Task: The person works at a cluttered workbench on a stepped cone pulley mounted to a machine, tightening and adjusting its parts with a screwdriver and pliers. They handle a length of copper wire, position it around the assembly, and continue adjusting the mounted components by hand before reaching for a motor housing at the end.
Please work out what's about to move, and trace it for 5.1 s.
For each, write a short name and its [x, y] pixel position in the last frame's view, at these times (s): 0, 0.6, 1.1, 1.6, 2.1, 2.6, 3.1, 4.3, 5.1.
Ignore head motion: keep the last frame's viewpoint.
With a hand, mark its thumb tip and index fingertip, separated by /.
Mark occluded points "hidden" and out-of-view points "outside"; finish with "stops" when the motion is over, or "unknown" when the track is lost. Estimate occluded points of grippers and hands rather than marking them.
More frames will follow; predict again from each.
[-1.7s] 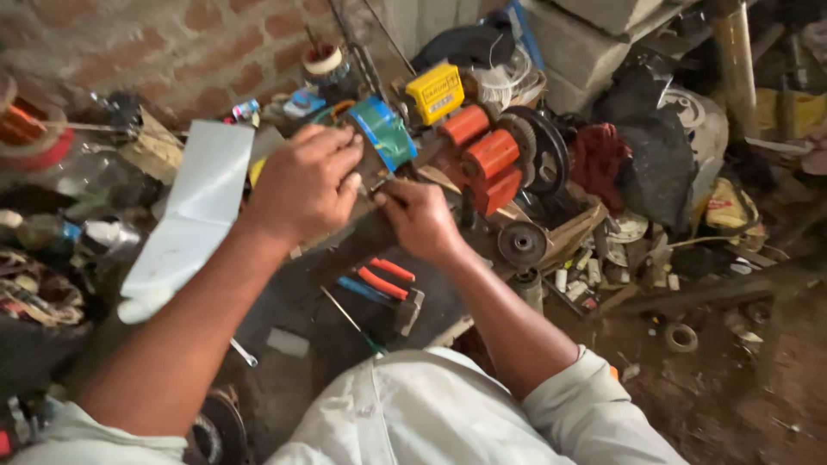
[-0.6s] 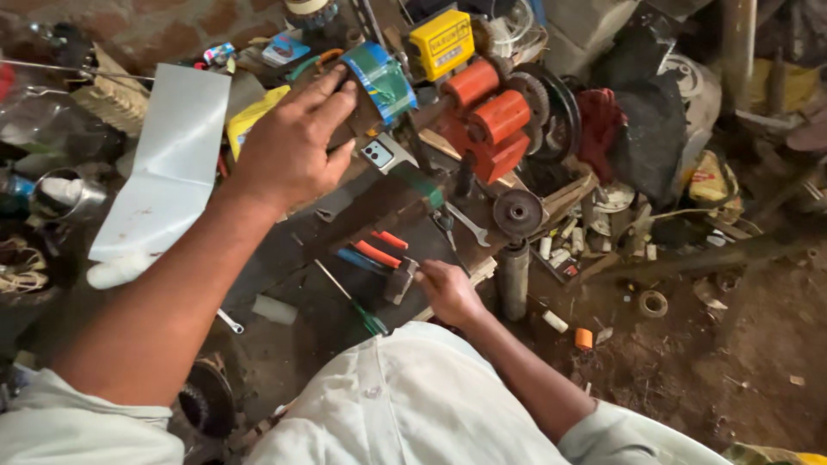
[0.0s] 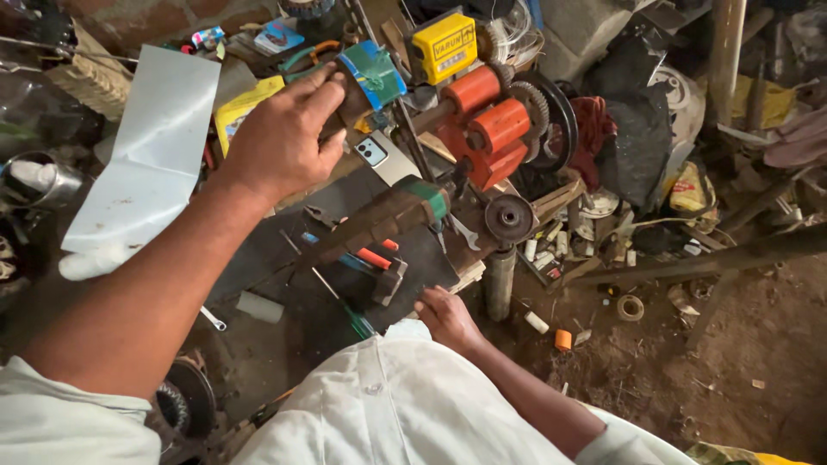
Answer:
stepped cone pulley with blue tape: [349, 90] [357, 103] [365, 113] [360, 109] [360, 110] [362, 109] [365, 112] stops
left hand: [344, 137]/[344, 84] [353, 151]/[359, 94] [362, 153]/[368, 113] [368, 134]/[363, 116] [370, 139]/[364, 123] [370, 137]/[366, 122] [373, 139]/[369, 119] [377, 154]/[372, 119] [362, 172]/[370, 120]
right hand: [418, 303]/[428, 308] [389, 201]/[403, 217] [374, 158]/[378, 175] [368, 160]/[374, 173] [362, 165]/[364, 184] [362, 163]/[360, 184] [366, 163]/[365, 179] [378, 181]/[374, 179] [377, 171]/[376, 176]

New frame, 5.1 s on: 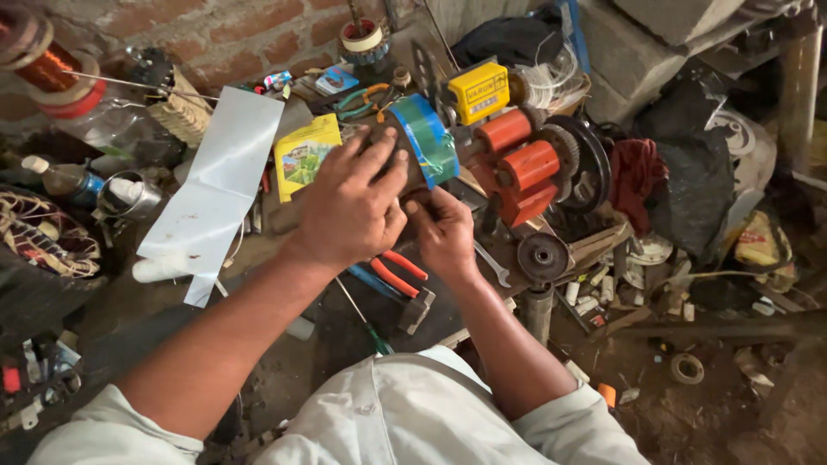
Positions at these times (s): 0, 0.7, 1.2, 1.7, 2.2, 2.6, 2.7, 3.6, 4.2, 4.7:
thin copper wire: [408, 198] [385, 297] [358, 292] [404, 309] [462, 336] [501, 326] [503, 325] hidden hidden hidden
stepped cone pulley with blue tape: [398, 152] [381, 165] stops
left hand: [392, 202]/[402, 156] [376, 331]/[371, 292] [314, 332]/[310, 326] [263, 295]/[262, 289] [301, 264]/[288, 253] [311, 242]/[297, 236] [309, 242]/[299, 236] [345, 229]/[339, 225] [327, 227]/[329, 226] [93, 245]/[96, 243]
right hand: [410, 203]/[408, 207] [401, 273]/[396, 278] [377, 262]/[369, 268] [419, 295]/[410, 286] [480, 323]/[472, 318] [522, 335]/[514, 326] [522, 336]/[516, 326] [540, 358]/[534, 352] [527, 348]/[519, 342] [480, 333]/[475, 329]

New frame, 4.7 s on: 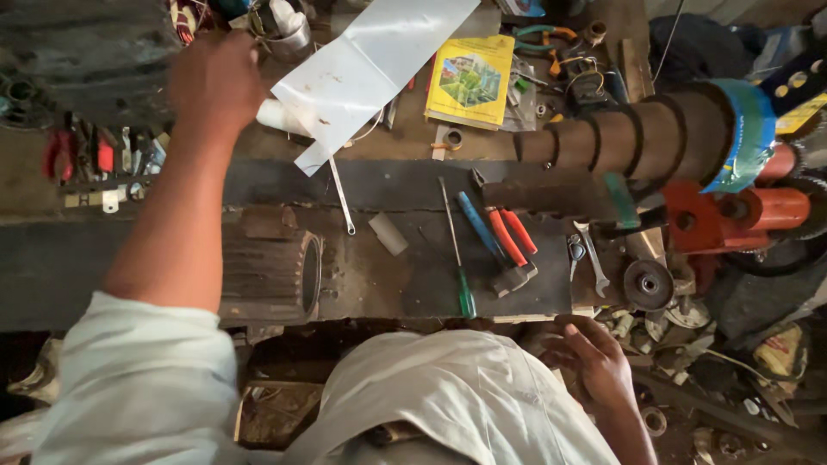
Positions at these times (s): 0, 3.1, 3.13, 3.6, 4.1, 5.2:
thin copper wire: hidden hidden hidden hidden [529, 339] [493, 335]
left hand: [257, 63]/[257, 62] [167, 163]/[131, 133] [183, 176]/[147, 145] [284, 239]/[240, 214] unknown
right hand: [571, 328]/[561, 320] [502, 335]/[499, 330] [503, 333]/[500, 329] [551, 333]/[542, 325] [574, 338]/[564, 333] [525, 324]/[514, 320]

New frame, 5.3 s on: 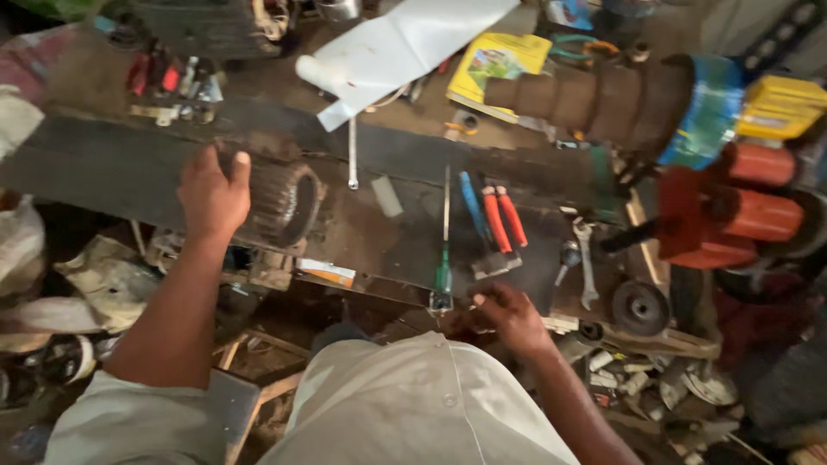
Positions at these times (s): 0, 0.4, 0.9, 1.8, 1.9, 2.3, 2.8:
ribbed metal motor housing: [261, 199] [270, 206] [289, 208] [271, 214] [269, 216] [278, 223] [291, 200]
left hand: [245, 155]/[217, 139] [239, 151]/[226, 165] [250, 163]/[240, 174] [223, 162]/[218, 172] [220, 158]/[218, 170] [216, 170]/[219, 181] [232, 153]/[234, 163]
right hand: [478, 299]/[470, 295] [392, 250]/[394, 250] [323, 218]/[327, 226] [360, 257]/[378, 258] [366, 260]/[383, 263] [376, 262]/[389, 263] [340, 214]/[350, 212]

